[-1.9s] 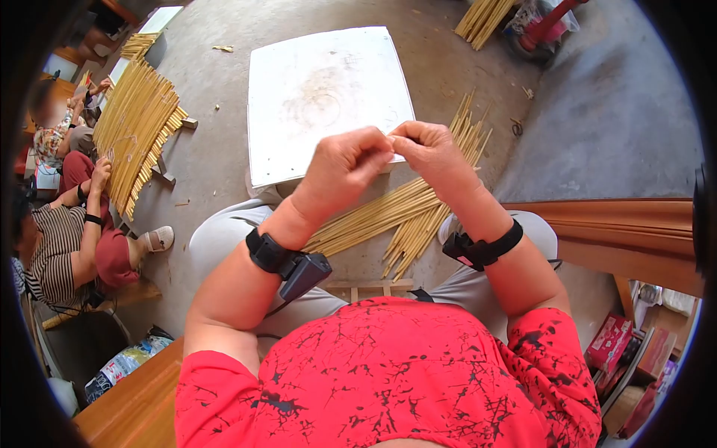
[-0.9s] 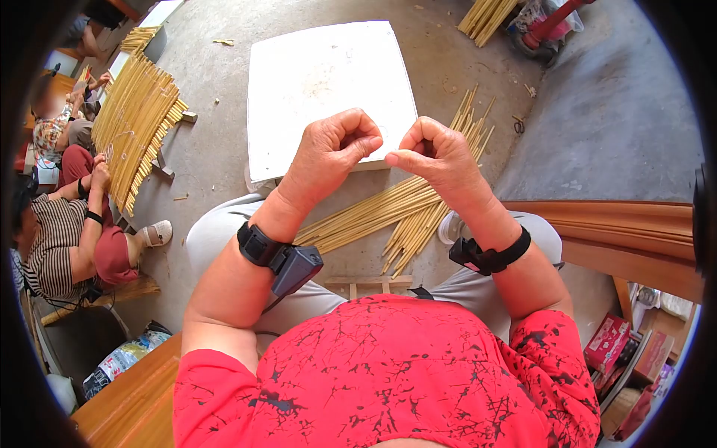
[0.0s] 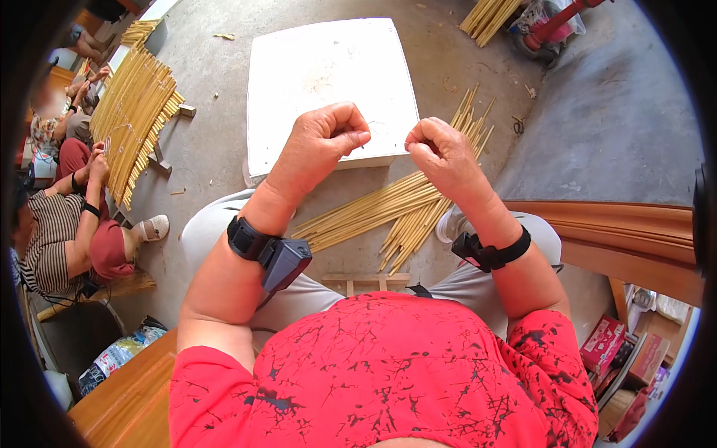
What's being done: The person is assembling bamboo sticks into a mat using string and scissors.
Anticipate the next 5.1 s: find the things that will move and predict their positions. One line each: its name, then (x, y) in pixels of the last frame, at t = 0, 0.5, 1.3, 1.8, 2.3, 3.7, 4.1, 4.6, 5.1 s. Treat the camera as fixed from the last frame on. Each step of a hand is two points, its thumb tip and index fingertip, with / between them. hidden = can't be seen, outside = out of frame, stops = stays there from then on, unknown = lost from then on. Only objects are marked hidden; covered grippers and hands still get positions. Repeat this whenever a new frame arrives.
thin white string: (389, 141) (376, 163) (356, 141) (348, 132) (365, 126) (563, 215) (552, 192) (581, 206) (541, 216)
small white ball of string: hidden hidden (434, 170) (434, 170) (434, 170) (434, 170) (434, 169) (491, 158) (493, 134)
pile of bamboo sticks: (364, 213) (364, 213) (364, 213) (364, 213) (364, 213) (364, 213) (364, 213) (364, 213) (389, 198)
left hand: (367, 136)/(362, 139) (371, 153)/(378, 136) (358, 161)/(358, 163) (323, 177)/(320, 179) (321, 186)/(320, 184) (409, 205)/(418, 189) (434, 186)/(438, 177) (450, 182)/(454, 179) (341, 232)/(340, 199)
right hand: (417, 143)/(416, 143) (398, 160)/(399, 159) (588, 175)/(546, 167) (375, 122)/(373, 116) (384, 119)/(388, 117) (625, 204)/(626, 214) (614, 180)/(613, 184) (614, 188)/(614, 192) (622, 192)/(623, 206)

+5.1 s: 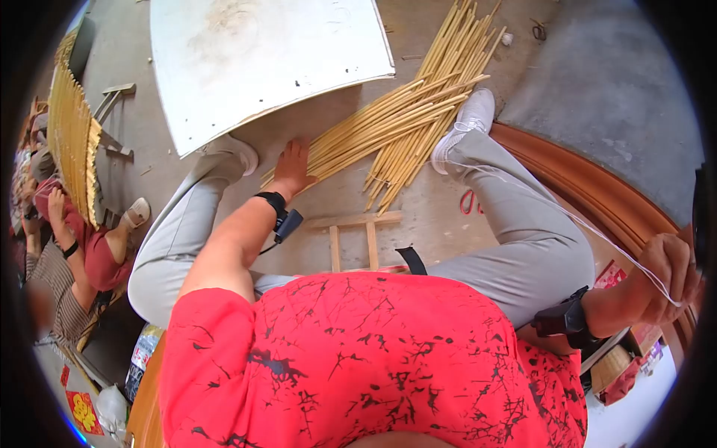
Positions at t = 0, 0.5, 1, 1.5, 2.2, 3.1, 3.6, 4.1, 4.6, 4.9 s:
thin white string: (577, 221) (577, 191) (567, 223) (573, 210) (615, 204) hidden hidden hidden hidden hidden
pile of bamboo sticks: (364, 129) (343, 113) (345, 122) stops
handful of bamboo sticks: (443, 78) (443, 78) (443, 78) (447, 82) (453, 64) hidden outside outside outside outside
left hand: (313, 176)/(306, 136) (319, 151)/(311, 118) (408, 135)/(405, 105) (433, 118)/(415, 97) (423, 114)/(421, 106) (408, 364)/(597, 163) (293, 7)/outside outside (302, 5)/outside (240, 68)/(211, 53)

